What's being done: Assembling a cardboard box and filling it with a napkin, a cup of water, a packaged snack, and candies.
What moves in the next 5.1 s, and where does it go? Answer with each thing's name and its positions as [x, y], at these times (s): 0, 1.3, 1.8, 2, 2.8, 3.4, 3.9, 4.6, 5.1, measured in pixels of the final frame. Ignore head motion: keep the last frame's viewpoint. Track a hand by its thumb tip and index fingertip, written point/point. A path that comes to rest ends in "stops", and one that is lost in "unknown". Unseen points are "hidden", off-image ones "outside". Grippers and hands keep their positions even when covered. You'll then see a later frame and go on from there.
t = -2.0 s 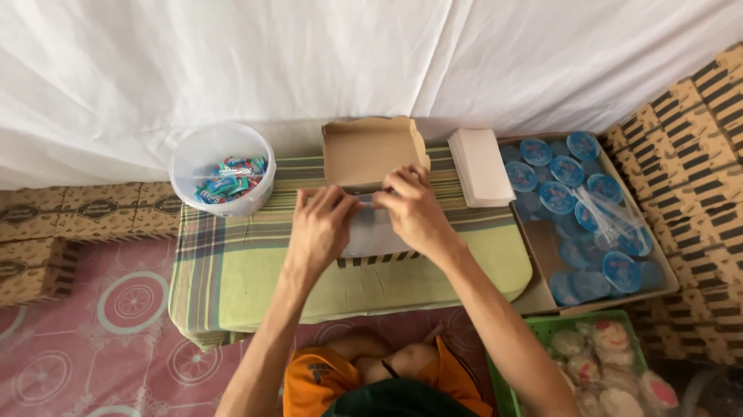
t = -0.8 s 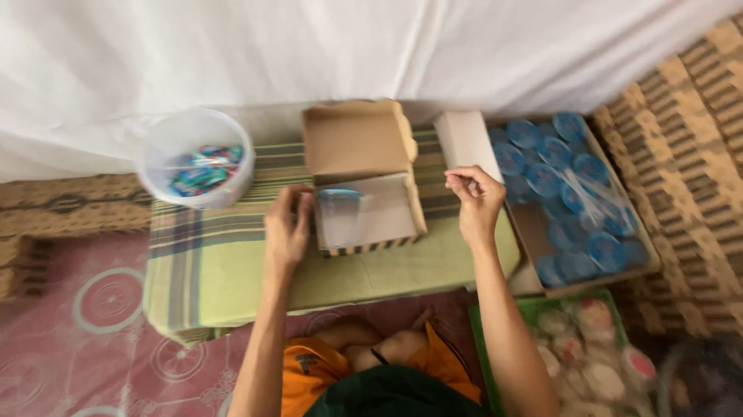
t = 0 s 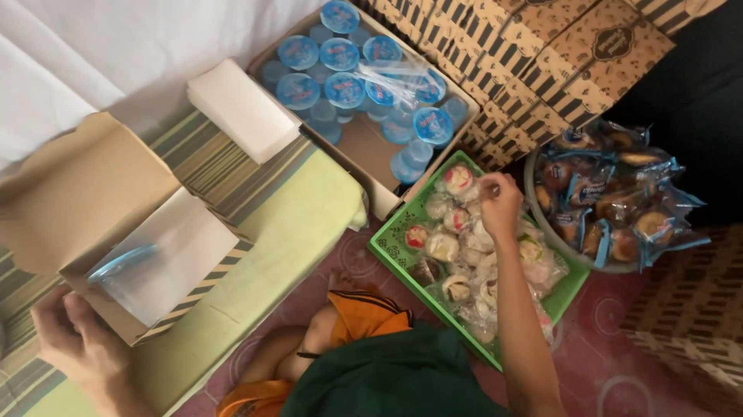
pink-topped cake in clear wrapper: [460, 180] [327, 188] [152, 297] [157, 303] [162, 285] [159, 298] [172, 283] [152, 316] [168, 281]
left hand: [75, 299]/[76, 289] [62, 329]/[49, 319] [89, 314]/[90, 303] [84, 310]/[92, 313] [141, 305]/[106, 297] [113, 314]/[112, 317] [135, 308]/[104, 304] [117, 302]/[108, 306] [105, 315]/[104, 316]
right hand: [479, 187]/[478, 181] [345, 199]/[340, 159] [156, 315]/[138, 260] [166, 275]/[169, 263] [158, 281]/[161, 271] [166, 262]/[158, 248] [162, 256]/[171, 263] [121, 311]/[119, 284] [165, 246]/[174, 246]

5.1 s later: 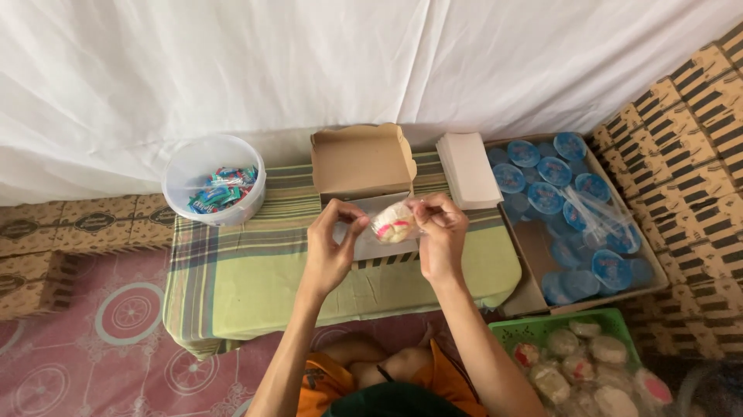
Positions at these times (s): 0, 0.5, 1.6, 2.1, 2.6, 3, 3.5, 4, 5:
pink-topped cake in clear wrapper: [394, 225] [390, 229] [404, 218] [392, 227] [383, 231] [401, 226] [395, 229] [381, 233] [385, 232]
left hand: [367, 218]/[365, 218] [364, 216]/[367, 217] [378, 216]/[374, 194] [368, 208]/[367, 192] [381, 216]/[366, 195] [380, 234]/[375, 221] [370, 230]/[367, 230] [353, 222]/[357, 226] [356, 223]/[358, 223]
right hand: [413, 203]/[414, 207] [412, 208]/[417, 219] [395, 227]/[408, 203] [414, 207]/[416, 210] [390, 219]/[392, 196] [417, 202]/[423, 208] [413, 211]/[418, 218] [404, 218]/[410, 223] [406, 218]/[416, 207]

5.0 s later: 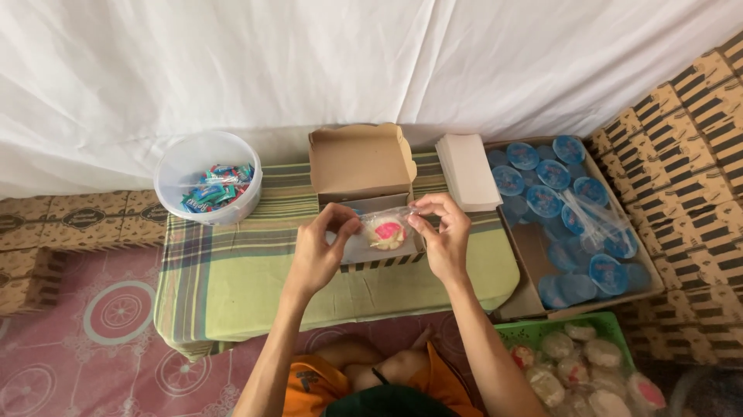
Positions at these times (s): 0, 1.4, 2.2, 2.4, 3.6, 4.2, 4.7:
pink-topped cake in clear wrapper: [385, 232] [387, 247] stops
left hand: [356, 222]/[357, 222] [368, 242]/[360, 242] [364, 236]/[361, 232] [364, 241]/[363, 238] [359, 242]/[354, 244] [358, 242]/[356, 246] [357, 241]/[366, 246]
right hand: [407, 218]/[417, 206] [398, 241]/[402, 240] [403, 238]/[408, 233] [404, 237]/[400, 229] [404, 233]/[404, 235] [408, 233]/[411, 237] [407, 235]/[412, 239]

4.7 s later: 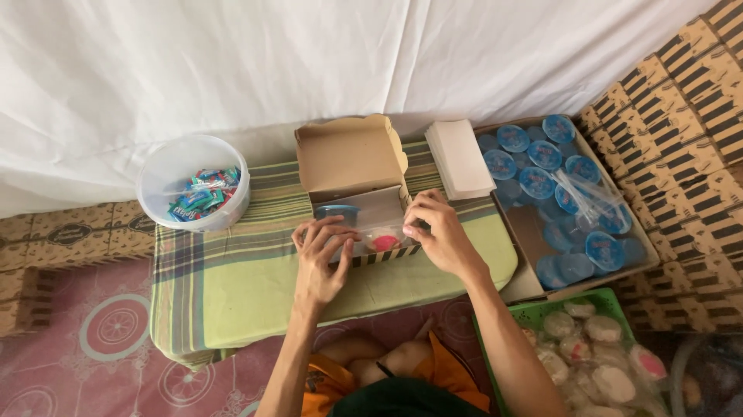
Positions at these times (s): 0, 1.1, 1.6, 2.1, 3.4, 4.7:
blue Susu Vanila bun packet: hidden outside outside outside [539, 228] [471, 213]
left hand: [351, 239]/[361, 243] [340, 229]/[344, 234] unknown
right hand: [401, 230]/[407, 233] [707, 299]/[689, 307] [705, 369]/[721, 380] [733, 379]/[742, 389] [516, 237]/[536, 214] [448, 234]/[455, 198]

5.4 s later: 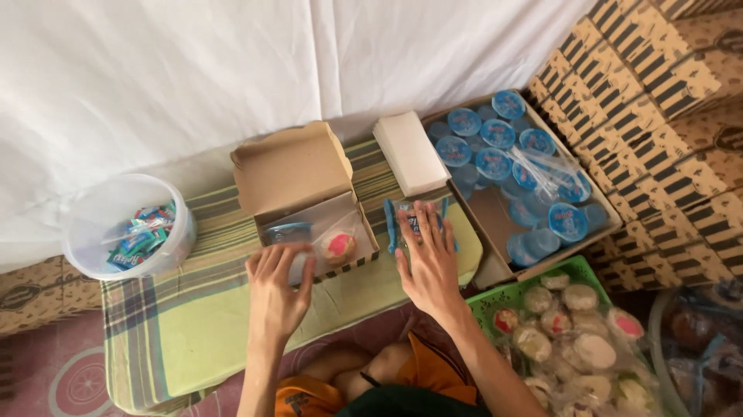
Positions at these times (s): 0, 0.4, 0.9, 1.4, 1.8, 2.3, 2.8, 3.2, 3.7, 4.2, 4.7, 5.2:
pink-topped cake in clear wrapper: [339, 244] [338, 251] [337, 257] [333, 256] [335, 257] [336, 261] [335, 261] [338, 263] [334, 263] [330, 260] stops
blue Susu Vanila bun packet: [418, 224] [417, 223] [415, 224] [418, 222] [416, 220] [413, 226] [413, 237] [380, 202] [327, 222] [327, 230] [324, 229] [323, 225]
left hand: [314, 254]/[314, 254] [325, 253]/[324, 246] [323, 252]/[325, 251] [313, 252]/[316, 250] [312, 258]/[318, 256] [312, 257]/[317, 258] [312, 257]/[318, 257] [316, 265]/[323, 260] [309, 260]/[316, 260] [302, 256]/[307, 253] [297, 265]/[313, 263] [303, 259]/[320, 249]
right hand: [398, 249]/[399, 212] [399, 250]/[399, 210] [396, 248]/[394, 210] [445, 230]/[458, 224] [419, 237]/[442, 221] [443, 227]/[443, 218] [422, 239]/[440, 207] [381, 207]/[413, 175] [339, 230]/[314, 213] [332, 215]/[313, 206] [332, 219]/[320, 216] [327, 217]/[320, 219]

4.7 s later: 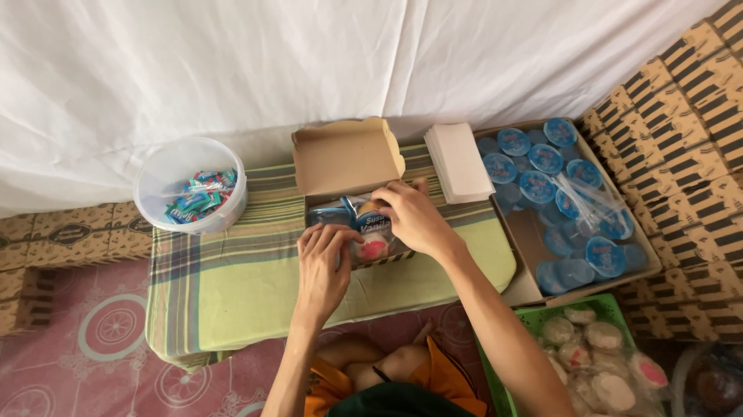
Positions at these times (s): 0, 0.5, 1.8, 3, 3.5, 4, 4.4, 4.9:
water cup with blue lid: [331, 219] [331, 219] [331, 219] [331, 219] [337, 240] [339, 246] [333, 237] [333, 237]
left hand: [345, 245]/[361, 245] [352, 240]/[370, 234] [356, 212]/[356, 200] [317, 197]/[300, 182] [318, 215]/[313, 199] [325, 227]/[317, 203] [318, 202]/[311, 194] [228, 183]/[219, 179]
right hand: [381, 209]/[370, 204] [376, 207]/[370, 207] [409, 223]/[390, 198] [406, 221]/[407, 179] [401, 239]/[399, 196] [402, 245]/[385, 211] [404, 231]/[384, 205] [411, 219]/[388, 204]

